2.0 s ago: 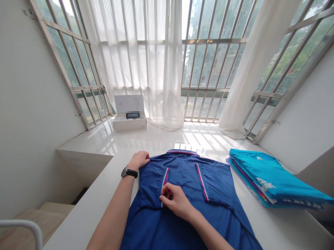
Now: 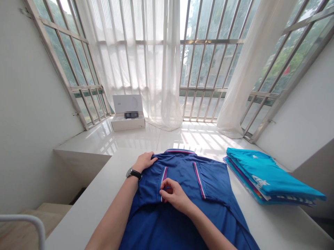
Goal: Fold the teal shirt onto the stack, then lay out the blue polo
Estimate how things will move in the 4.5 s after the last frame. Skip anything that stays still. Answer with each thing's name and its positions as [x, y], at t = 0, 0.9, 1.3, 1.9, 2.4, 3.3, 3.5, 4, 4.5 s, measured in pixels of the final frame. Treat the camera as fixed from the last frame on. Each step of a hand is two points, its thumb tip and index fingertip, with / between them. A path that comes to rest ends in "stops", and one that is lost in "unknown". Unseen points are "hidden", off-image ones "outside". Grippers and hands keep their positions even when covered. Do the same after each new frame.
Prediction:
dark blue polo shirt: [185, 201] [185, 209] [185, 205] [185, 203] [185, 203] [185, 203] [185, 205] [187, 214] [185, 217]
left hand: [156, 158]/[154, 157] [167, 167]/[166, 164] [166, 168]/[164, 167] [165, 164]/[164, 164] [163, 164]/[162, 164] [164, 162]/[162, 162] [163, 164]/[162, 163] [163, 160]/[162, 161] [156, 158]/[155, 158]
right hand: [157, 192]/[161, 189] [161, 198]/[160, 192] [160, 197]/[160, 192] [161, 192]/[163, 187] [162, 192]/[163, 188] [162, 190]/[162, 186] [162, 190]/[162, 188] [164, 187]/[163, 185] [168, 187]/[166, 186]

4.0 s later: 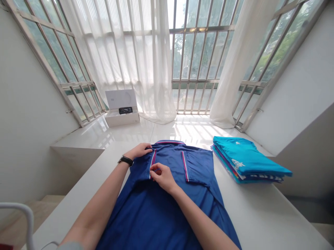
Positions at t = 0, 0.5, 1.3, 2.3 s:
left hand: [152, 150]/[151, 151] [146, 149]/[146, 149] [141, 151]/[139, 150] [148, 156]/[149, 153]
right hand: [150, 172]/[150, 171] [156, 173]/[153, 172] [160, 173]/[159, 172] [162, 174]/[159, 173]

